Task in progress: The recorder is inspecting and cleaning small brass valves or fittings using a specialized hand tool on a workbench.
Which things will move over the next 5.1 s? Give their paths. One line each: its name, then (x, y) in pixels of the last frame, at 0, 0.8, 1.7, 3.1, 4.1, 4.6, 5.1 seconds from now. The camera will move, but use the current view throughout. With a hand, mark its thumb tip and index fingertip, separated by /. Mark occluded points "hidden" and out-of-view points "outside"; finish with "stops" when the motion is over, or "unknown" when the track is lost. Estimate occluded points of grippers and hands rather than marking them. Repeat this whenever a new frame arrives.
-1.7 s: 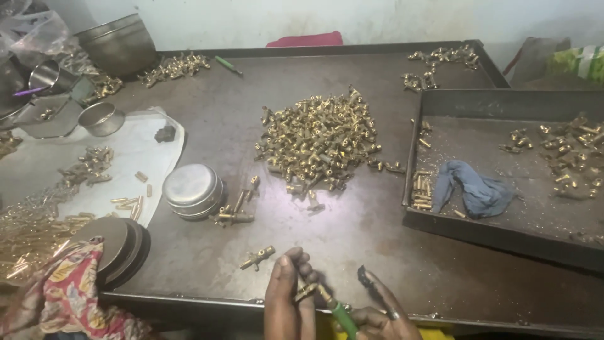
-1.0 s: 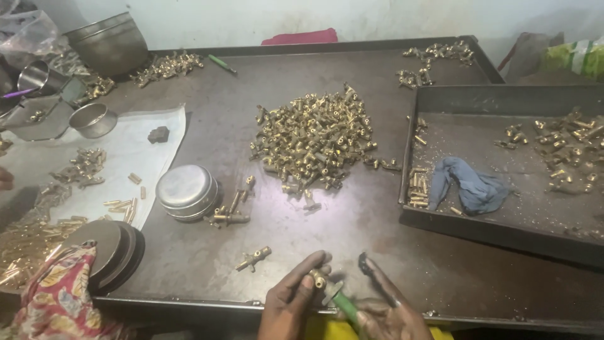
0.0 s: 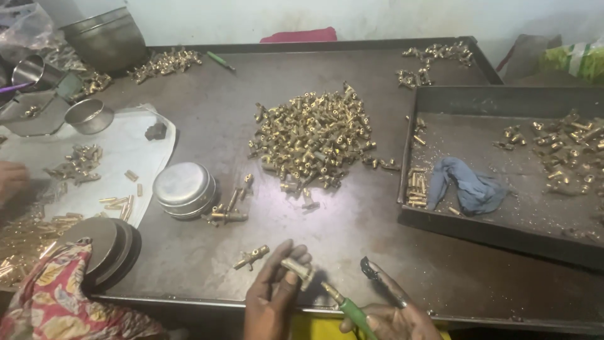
green-handled hand tool: (355, 314) (345, 323) (354, 316) (381, 313) (368, 283) (362, 305) (362, 337)
brass valve: (299, 270) (313, 295) (326, 295) hidden hidden hidden hidden
brass valve: (309, 200) (309, 200) (309, 200) (312, 201) (337, 265) (324, 296) (338, 331)
left hand: (293, 272)/(289, 246) (303, 287)/(310, 272) (320, 291)/(325, 275) (311, 194)/(309, 184) (339, 265)/(331, 245) (320, 298)/(324, 281) (356, 327)/(358, 318)
right hand: (368, 316)/(368, 271) (363, 314)/(355, 288) (359, 318)/(372, 264) (392, 312)/(403, 263) (377, 293)/(371, 256) (368, 318)/(385, 259) (380, 285)/(363, 263)

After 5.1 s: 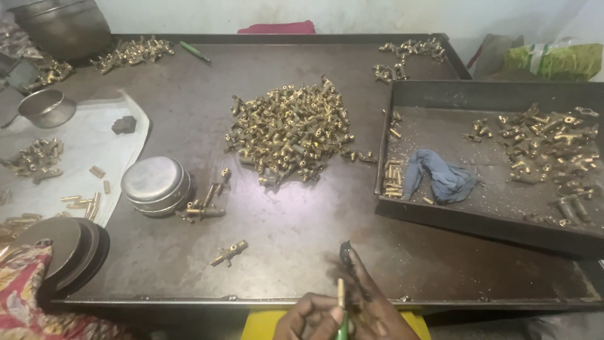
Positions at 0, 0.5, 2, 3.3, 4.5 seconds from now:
green-handled hand tool: (343, 324) (350, 330) (311, 313) (330, 313) (344, 303)
brass valve: (319, 319) hidden (285, 289) (245, 246) (304, 284)
left hand: (337, 315)/(338, 306) (343, 321)/(344, 323) (261, 263)/(274, 254) (253, 254)/(238, 224) (300, 284)/(301, 266)
right hand: (360, 272)/(343, 253) (336, 311)/(350, 257) (322, 323)/(327, 267) (350, 312)/(340, 270) (342, 310)/(346, 255)

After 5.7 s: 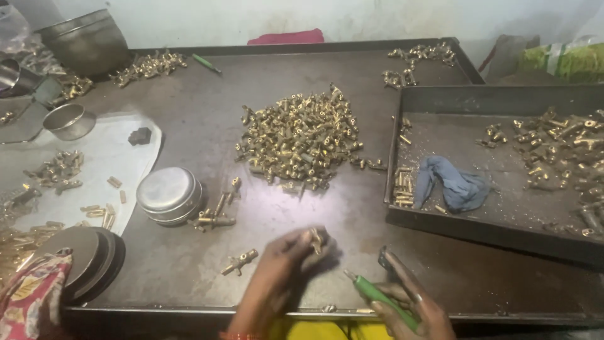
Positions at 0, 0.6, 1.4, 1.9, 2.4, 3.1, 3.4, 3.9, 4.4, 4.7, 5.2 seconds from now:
green-handled hand tool: (380, 298) (365, 288) (361, 298) (376, 298) (363, 297) (369, 299) (372, 301) (374, 304) (400, 309) (411, 312) (394, 303)
brass valve: (317, 243) (331, 274) (323, 269) (321, 266) (334, 269) (335, 269) (337, 273) (339, 277) (301, 252) (281, 239) (251, 219)
brass valve: (293, 188) (293, 188) (293, 188) (293, 188) (293, 188) (293, 188) (293, 188) (293, 188) (293, 188) (293, 188) (321, 209)
left hand: (307, 233)/(322, 233) (336, 278)/(332, 262) (325, 276)/(315, 249) (308, 267)/(316, 253) (330, 281)/(341, 265) (337, 283)/(342, 263) (330, 279)/(339, 264) (333, 280)/(337, 265) (289, 242)/(289, 229) (271, 216)/(270, 200) (317, 210)/(321, 206)
right hand: (377, 305)/(391, 259) (362, 295)/(368, 247) (367, 300)/(377, 255) (389, 303)/(395, 259) (359, 301)/(372, 242) (373, 304)/(383, 242) (376, 305)/(383, 242) (379, 307)/(385, 248) (407, 310)/(414, 259) (420, 314)/(428, 275) (395, 305)/(410, 258)

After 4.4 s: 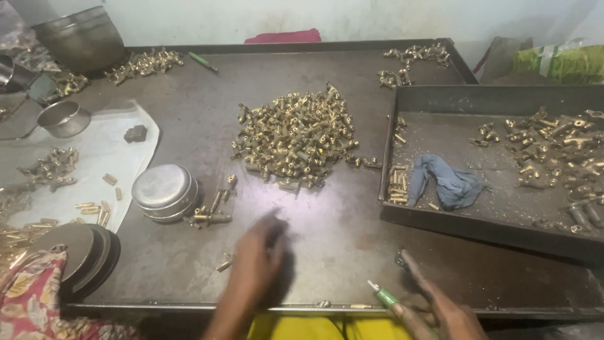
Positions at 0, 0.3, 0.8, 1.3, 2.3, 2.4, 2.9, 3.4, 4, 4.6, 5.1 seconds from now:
green-handled hand tool: (392, 302) (403, 305) (386, 296) (356, 283) (358, 309) (353, 316) (351, 313) (367, 310) (349, 310) (353, 320) (365, 320)
brass valve: (294, 248) (274, 235) (242, 214) stops
brass valve: (290, 186) (290, 186) (314, 204) (328, 257) (299, 277) (300, 276) (321, 292) (318, 281) (320, 291) (326, 296) (320, 292)
left hand: (282, 237)/(281, 224) (264, 211)/(263, 195) (310, 204)/(313, 200) (319, 259)/(318, 247) (297, 279)/(293, 249) (298, 276)/(293, 247) (318, 292)/(316, 270) (300, 276)/(307, 261) (314, 290)/(313, 266) (321, 296)/(322, 277) (315, 291)/(315, 269)
right hand: (399, 303)/(406, 253) (411, 306)/(420, 269) (387, 298)/(402, 252) (364, 289)/(375, 244) (371, 308)/(378, 264) (362, 315)/(369, 269) (356, 306)/(368, 254) (372, 311)/(388, 265) (356, 311)/(359, 265) (358, 311)/(361, 266) (358, 324)/(383, 264)

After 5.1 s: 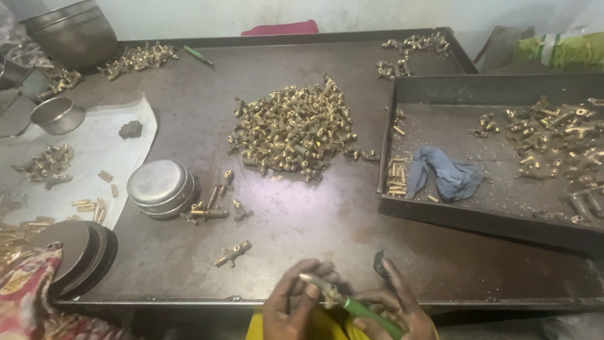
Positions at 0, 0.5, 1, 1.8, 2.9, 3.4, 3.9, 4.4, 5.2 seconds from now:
green-handled hand tool: (366, 314) (360, 297) (348, 321) (362, 328) (336, 314) (328, 317) (337, 312) (336, 304) (347, 318)
brass valve: (321, 287) (320, 286) (323, 309) hidden (301, 301) (292, 288) (297, 284) (312, 278) (317, 286)
left hand: (316, 286)/(315, 264) (329, 286)/(337, 277) (341, 300)/(346, 297) (352, 312)/(359, 316) (326, 286)/(318, 284) (259, 265)/(278, 254) (267, 262)/(285, 251) (303, 270)/(304, 252) (309, 281)/(312, 263)
right hand: (359, 319)/(384, 258) (365, 306)/(390, 253) (360, 323)/(361, 259) (341, 292)/(344, 249) (340, 313)/(358, 255) (335, 324)/(343, 267) (337, 319)/(350, 255) (343, 311)/(356, 252) (356, 303)/(336, 287)

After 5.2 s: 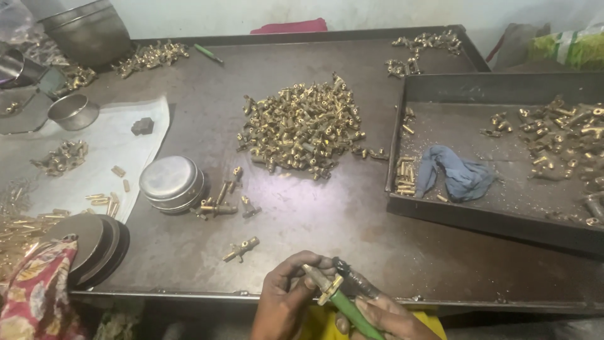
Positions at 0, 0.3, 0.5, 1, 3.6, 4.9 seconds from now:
green-handled hand tool: (353, 314) (354, 314) (353, 303) (365, 301) (391, 282) (359, 287)
brass valve: (323, 282) (274, 246) (294, 259) (321, 277) hidden hidden
brass valve: hidden hidden hidden hidden (317, 168) (326, 268)
left hand: (315, 276)/(319, 259) (274, 255)/(264, 224) (288, 261)/(285, 237) (313, 280)/(313, 254) (310, 172)/(306, 161) (323, 262)/(322, 238)
right hand: (362, 300)/(342, 283) (368, 312)/(358, 267) (363, 311)/(375, 264) (360, 308)/(370, 258) (398, 294)/(418, 252) (366, 295)/(370, 243)

